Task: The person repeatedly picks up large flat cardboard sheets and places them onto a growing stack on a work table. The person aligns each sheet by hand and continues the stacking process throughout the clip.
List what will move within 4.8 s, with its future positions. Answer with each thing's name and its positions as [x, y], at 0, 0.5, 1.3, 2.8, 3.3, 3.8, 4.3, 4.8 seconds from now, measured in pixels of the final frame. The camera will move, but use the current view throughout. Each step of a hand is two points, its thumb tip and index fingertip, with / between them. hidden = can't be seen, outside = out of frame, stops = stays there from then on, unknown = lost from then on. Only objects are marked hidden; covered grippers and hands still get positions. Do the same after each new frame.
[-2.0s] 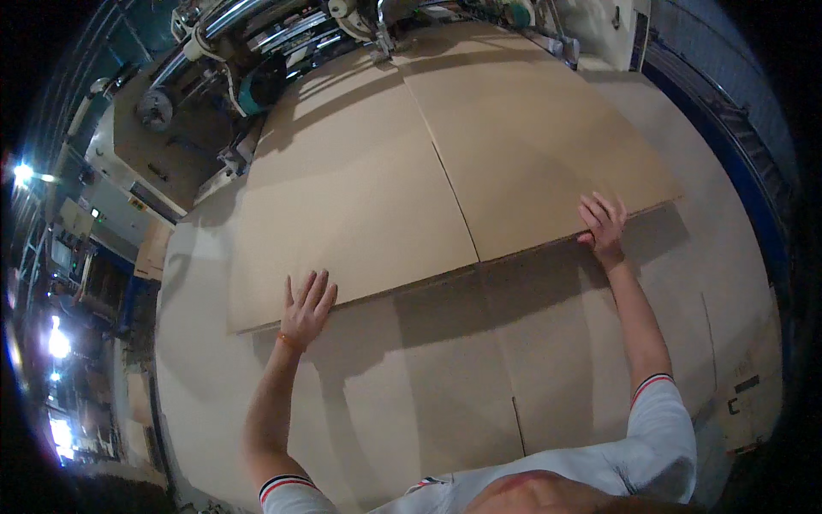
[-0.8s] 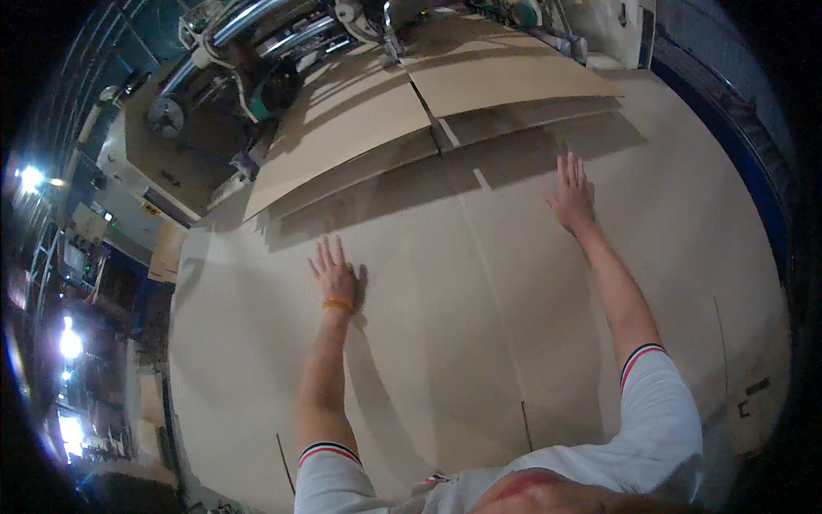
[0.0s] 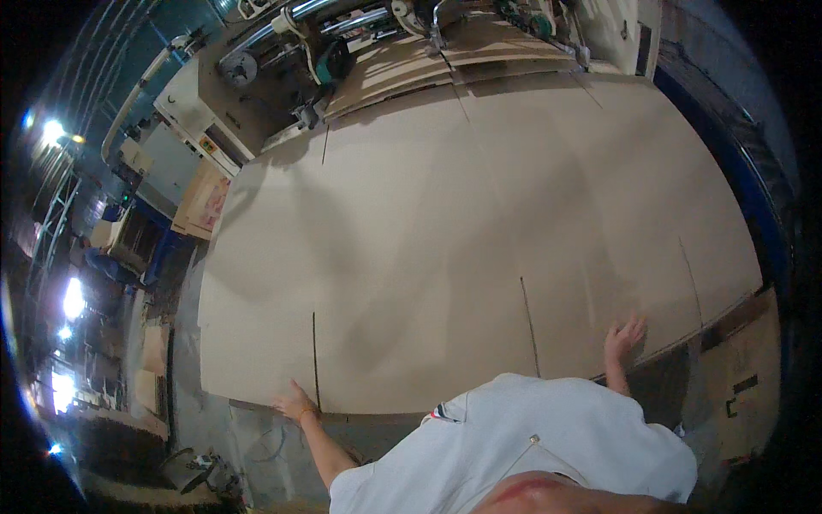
large brown cardboard sheet: [456, 218] [440, 230] [398, 259] [524, 221] [544, 234] [486, 199] [494, 202] [487, 175]
left hand: [292, 383]/[271, 397] [255, 408]/[264, 403] [296, 411]/[280, 393] [260, 356]/[253, 343] [269, 344]/[262, 335] [366, 322]/[362, 299] [423, 345]/[437, 323] [421, 294]/[427, 277]
right hand: [617, 326]/[633, 313] [623, 333]/[641, 332] [574, 225]/[570, 219] [701, 357]/[692, 357] [748, 349]/[748, 338] [682, 259]/[683, 237] [617, 311]/[606, 288] [627, 257]/[616, 235]

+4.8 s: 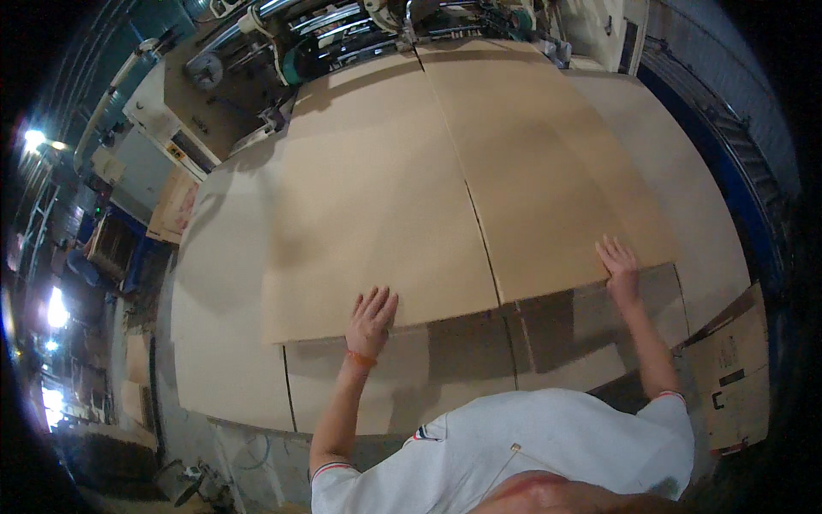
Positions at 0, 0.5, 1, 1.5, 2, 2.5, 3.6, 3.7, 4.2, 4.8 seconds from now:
large brown cardboard sheet: [460, 180] [460, 170] [450, 144] [448, 128] [435, 99] [410, 65] [410, 65] [410, 65] [410, 65] hidden
large brown cardboard sheet: [424, 366] [424, 366] [424, 366] [424, 366] [424, 366] [424, 366] [348, 298] [349, 299] [321, 307] [426, 257]
left hand: [390, 310]/[395, 293] [384, 313]/[365, 287] [368, 265]/[346, 240] [371, 226]/[351, 204] [363, 164]/[346, 142] [373, 203]/[349, 174] [238, 416]/[243, 406] [235, 413]/[238, 403] [241, 415]/[239, 414] [363, 417]/[353, 394]
right hand: [610, 266]/[598, 244] [574, 274]/[577, 242] [564, 225]/[571, 201] [552, 180]/[559, 161] [523, 121]/[530, 104] [534, 143]/[546, 122] [618, 315]/[632, 307] [616, 314]/[630, 306] [580, 264]/[578, 262] [434, 97]/[428, 105]

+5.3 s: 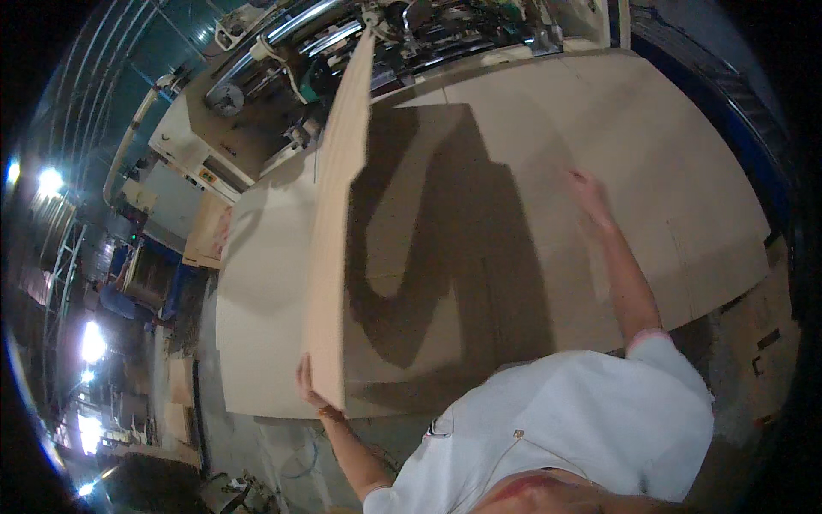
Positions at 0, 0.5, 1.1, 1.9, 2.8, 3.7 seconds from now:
large brown cardboard sheet: [469, 218] [516, 211] [518, 206] [489, 188] [479, 141] [469, 129]
left hand: [324, 364]/[311, 355] [291, 354]/[288, 346] [296, 351]/[289, 341] [433, 336]/[439, 319] [425, 281]/[409, 257] [387, 243]/[389, 232]
right hand: [575, 176]/[576, 176] [728, 314]/[724, 310] [730, 260]/[736, 256] [632, 287]/[616, 261] [591, 228]/[588, 198] [573, 185]/[576, 164]

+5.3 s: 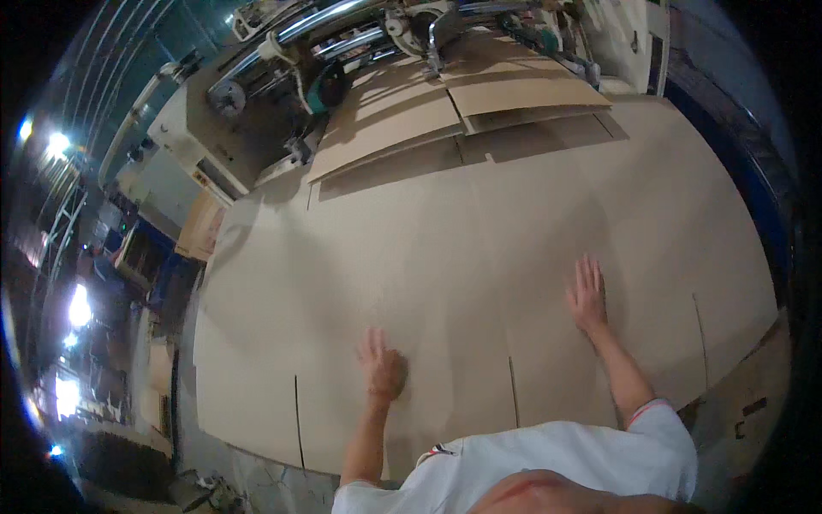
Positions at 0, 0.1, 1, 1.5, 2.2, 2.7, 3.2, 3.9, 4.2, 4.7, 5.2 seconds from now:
large brown cardboard sheet: [462, 251] [462, 251] [358, 352] [366, 342] [445, 328] [453, 295] [516, 285] [533, 335] [516, 321] [497, 248] [487, 246]
left hand: [396, 342]/[386, 320] [377, 368]/[364, 350] [275, 435]/[274, 441] [227, 437]/[226, 431] [362, 476]/[361, 459] [320, 443]/[314, 430] [254, 405]/[254, 394] [266, 408]/[257, 397] [286, 402]/[276, 389] [418, 399]/[428, 381] [417, 391]/[424, 374]
right hand: [566, 281]/[575, 253] [573, 310]/[583, 282] [650, 366]/[667, 359] [638, 362]/[651, 355] [475, 141]/[458, 166] [452, 192]/[433, 202] [711, 397]/[707, 396] [746, 400]/[753, 393] [729, 352]/[736, 344] [624, 351]/[623, 327] [620, 342]/[611, 327]

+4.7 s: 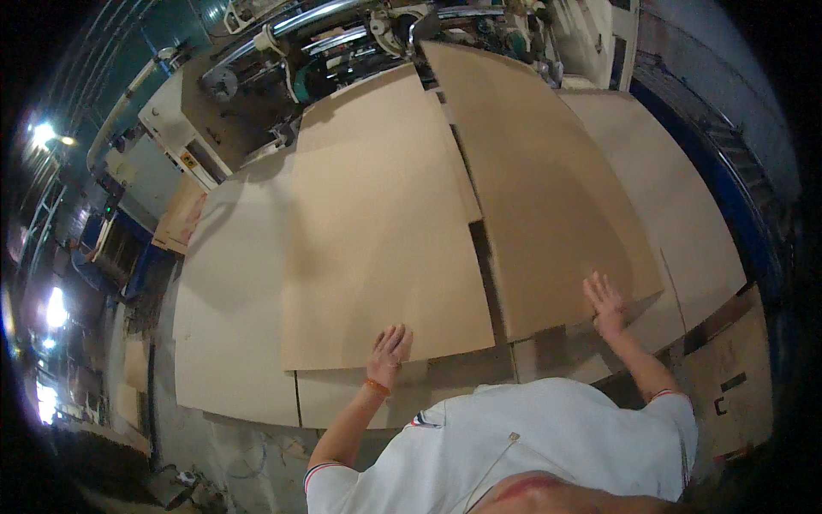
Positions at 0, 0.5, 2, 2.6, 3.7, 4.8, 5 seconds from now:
large brown cardboard sheet: [469, 206] [456, 194] [444, 109] [445, 112] [409, 84] stops
large brown cardboard sheet: [231, 302] [231, 302] [231, 302] [231, 302] [349, 307] [359, 307] [366, 312]
left hand: [400, 351]/[409, 331] [399, 341]/[406, 323] [363, 215]/[363, 201] [352, 173]/[357, 156] [291, 391]/[270, 409] [206, 397]/[199, 395] [253, 416]/[242, 405]
right hand: [593, 306]/[589, 282] [588, 299]/[577, 283] [548, 170]/[544, 159] [523, 140]/[526, 119] [598, 315]/[610, 300] [605, 321]/[621, 314] [568, 260]/[561, 254]

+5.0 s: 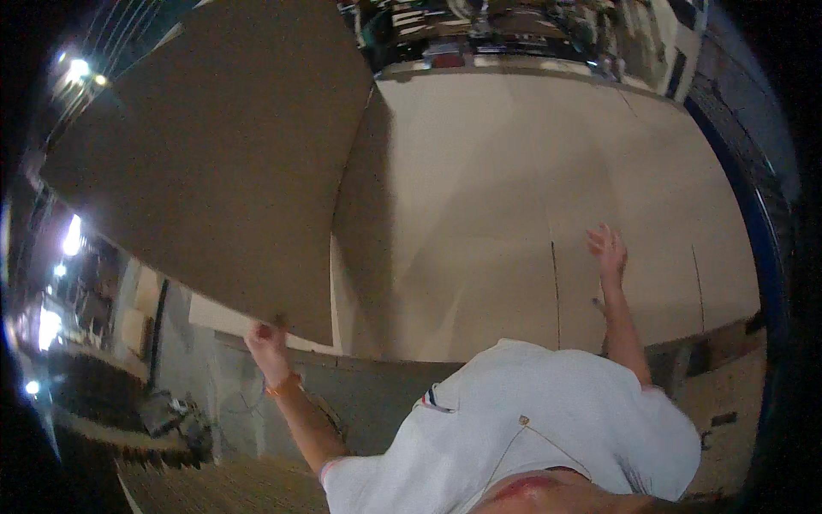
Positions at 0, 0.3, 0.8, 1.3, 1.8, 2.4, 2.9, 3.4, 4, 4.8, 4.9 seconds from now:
large brown cardboard sheet: [443, 206] [496, 198] [498, 179] [500, 181] [536, 190] [543, 180] [523, 165] [514, 166] [520, 155] [513, 135] [514, 135]
left hand: [281, 318]/[271, 304] [392, 327]/[400, 304] [370, 303]/[361, 285] [254, 206]/[245, 201] [251, 247]/[247, 246] [292, 242]/[285, 229] [425, 274]/[437, 254] [435, 281]/[447, 264] [441, 247]/[448, 235] [442, 234]/[434, 208] [441, 235]/[432, 208]
right hand: [611, 228]/[604, 223] [554, 88]/[531, 100] [521, 93]/[499, 94] [688, 310]/[691, 317] [711, 339]/[703, 343] [715, 299]/[719, 300] [641, 274]/[639, 249] [626, 289]/[620, 263] [626, 251]/[623, 233] [603, 232]/[610, 205] [600, 233]/[609, 205]

